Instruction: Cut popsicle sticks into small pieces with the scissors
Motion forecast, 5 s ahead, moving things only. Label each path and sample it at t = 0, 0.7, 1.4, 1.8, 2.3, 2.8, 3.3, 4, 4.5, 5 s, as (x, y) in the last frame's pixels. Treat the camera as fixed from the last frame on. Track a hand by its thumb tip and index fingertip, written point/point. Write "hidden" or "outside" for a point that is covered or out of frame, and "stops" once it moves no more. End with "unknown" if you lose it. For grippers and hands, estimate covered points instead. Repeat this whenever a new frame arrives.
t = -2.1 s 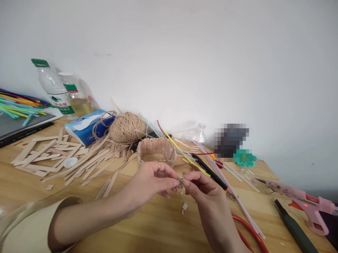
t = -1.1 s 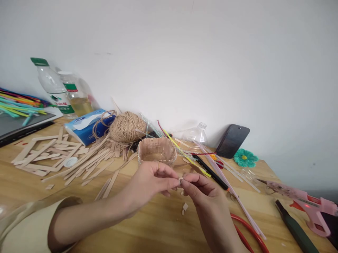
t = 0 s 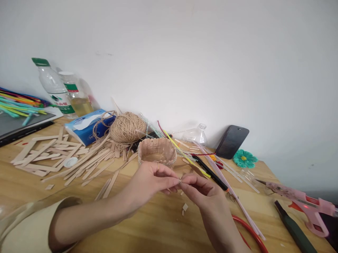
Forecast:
small piece of popsicle stick: (180, 181) (179, 181) (179, 181) (178, 181) (180, 181) (181, 185) (180, 185) (181, 188) (188, 190) (194, 180)
left hand: (181, 180)/(181, 183) (181, 179)/(180, 180) (180, 180)/(176, 183) (178, 180)/(176, 185) (179, 174)/(181, 179) (181, 186)/(184, 188) (181, 188)/(182, 189) (181, 190)/(180, 189) (186, 188)/(184, 192) (196, 182)/(195, 179)
right hand: (179, 182)/(179, 185) (182, 186)/(178, 180) (183, 187)/(176, 179) (179, 184)/(177, 190) (180, 183)/(179, 190) (182, 187)/(180, 196) (183, 187)/(182, 200) (185, 191)/(184, 203) (191, 193)/(189, 202) (196, 181)/(193, 196)

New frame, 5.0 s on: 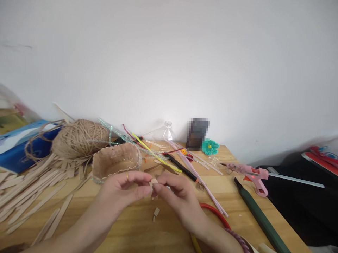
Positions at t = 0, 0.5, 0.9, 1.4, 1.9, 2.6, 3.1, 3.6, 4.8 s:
scissors with red and yellow handles: (205, 212) (205, 212) (205, 212) (205, 212) (205, 212) (205, 212) (193, 213) (204, 218) (175, 189)
small piece of popsicle stick: (154, 183) (153, 182) (152, 185) (152, 191) (153, 189) (152, 189) (152, 187) (154, 190) (155, 207)
left hand: (155, 184)/(156, 181) (155, 182)/(156, 183) (155, 184)/(154, 187) (152, 186)/(151, 192) (153, 189)/(151, 194) (155, 189)/(151, 194) (154, 187)/(152, 191) (156, 192)/(152, 194) (157, 208)/(152, 212)
right hand: (154, 184)/(153, 201) (152, 185)/(150, 199) (151, 187)/(150, 203) (149, 192)/(150, 208) (156, 189)/(156, 201) (155, 188)/(154, 198) (200, 223)/(201, 210) (201, 223)/(205, 226) (155, 207)/(163, 197)

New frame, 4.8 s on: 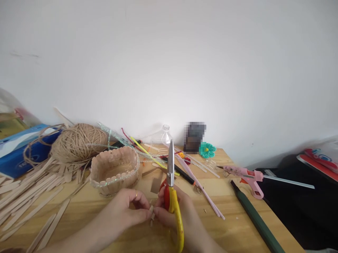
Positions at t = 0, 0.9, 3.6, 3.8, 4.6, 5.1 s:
scissors with red and yellow handles: (171, 191) (176, 184) (161, 203) (169, 192) (161, 215) (161, 215)
small piece of popsicle stick: (152, 210) (150, 196) (142, 180) (142, 180) (148, 190) (149, 194)
left hand: (153, 211)/(149, 215) (153, 199)/(149, 204) (143, 183)/(142, 186) (142, 184)/(142, 187) (149, 193)/(146, 197) (150, 196)/(151, 200)
right hand: (152, 210)/(160, 199) (156, 201)/(163, 198) (147, 229)/(151, 215) (155, 212)/(161, 209) (171, 188)/(168, 184) (164, 207)/(149, 198)

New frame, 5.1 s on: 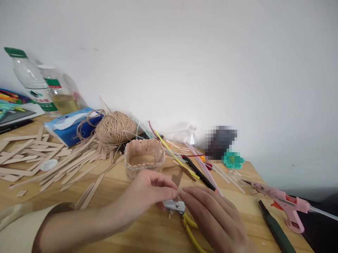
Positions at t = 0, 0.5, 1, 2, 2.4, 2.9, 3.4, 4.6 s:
small piece of popsicle stick: (179, 190) (179, 188) (179, 188) (179, 189) (179, 190) (180, 191) (179, 192) (189, 189)
left hand: (181, 193)/(181, 197) (179, 188)/(179, 192) (179, 191)/(180, 196) (179, 192)/(181, 196) (179, 192)/(181, 194) (180, 193)/(182, 196) (178, 194)/(179, 199) (188, 189)/(185, 192)
right hand: (193, 208)/(179, 195) (182, 187)/(190, 184) (181, 188)/(190, 189) (179, 190)/(186, 190) (180, 191)/(185, 189) (178, 192)/(182, 192) (176, 200)/(180, 192) (187, 193)/(191, 190)

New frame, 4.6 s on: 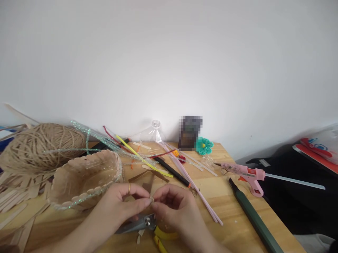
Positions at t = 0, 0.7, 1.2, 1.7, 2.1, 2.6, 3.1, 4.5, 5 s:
scissors with red and yellow handles: (156, 228) (156, 228) (156, 228) (156, 228) (156, 228) (159, 223) (160, 222) (164, 198) (158, 213)
small piece of popsicle stick: (152, 200) (148, 206) (147, 199) (148, 199) (146, 203) (144, 207) (144, 212) (131, 182) (128, 182)
left hand: (151, 201)/(150, 203) (150, 203)/(144, 204) (143, 201)/(147, 204) (142, 201)/(151, 207) (146, 206)/(151, 202) (146, 208)/(145, 207) (145, 213)/(143, 212) (129, 177)/(131, 176) (128, 181)/(127, 178)
right hand: (143, 212)/(152, 202) (149, 205)/(155, 203) (150, 201)/(146, 204) (147, 200)/(148, 202) (141, 205)/(150, 204) (170, 224)/(164, 213) (190, 239)/(170, 207) (144, 219)/(153, 224) (142, 246)/(142, 225)

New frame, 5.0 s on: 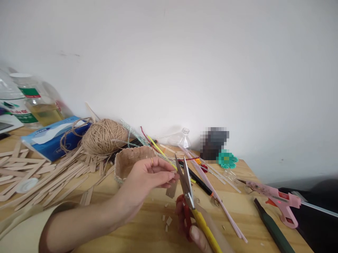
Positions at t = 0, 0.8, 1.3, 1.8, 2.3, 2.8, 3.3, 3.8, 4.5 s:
scissors with red and yellow handles: (192, 208) (189, 212) (190, 209) (190, 209) (187, 210) (202, 197) (201, 204) (201, 200) (201, 200)
small piece of popsicle stick: (177, 174) (177, 177) (179, 178) (178, 178) (177, 182) (178, 207) (170, 219) (179, 195) (181, 201)
left hand: (178, 173)/(175, 171) (178, 178)/(172, 179) (180, 185)/(175, 180) (180, 178)/(176, 179) (181, 182)/(177, 180) (177, 207)/(178, 207) (165, 210)/(170, 221) (178, 193)/(181, 195) (180, 200)/(184, 202)
right hand: (187, 226)/(174, 216) (181, 231)/(174, 213) (186, 225)/(177, 220) (185, 224)/(177, 221) (179, 222)/(181, 223) (201, 204)/(208, 203) (207, 216)/(207, 206) (199, 202)/(194, 203) (181, 205)/(176, 206)

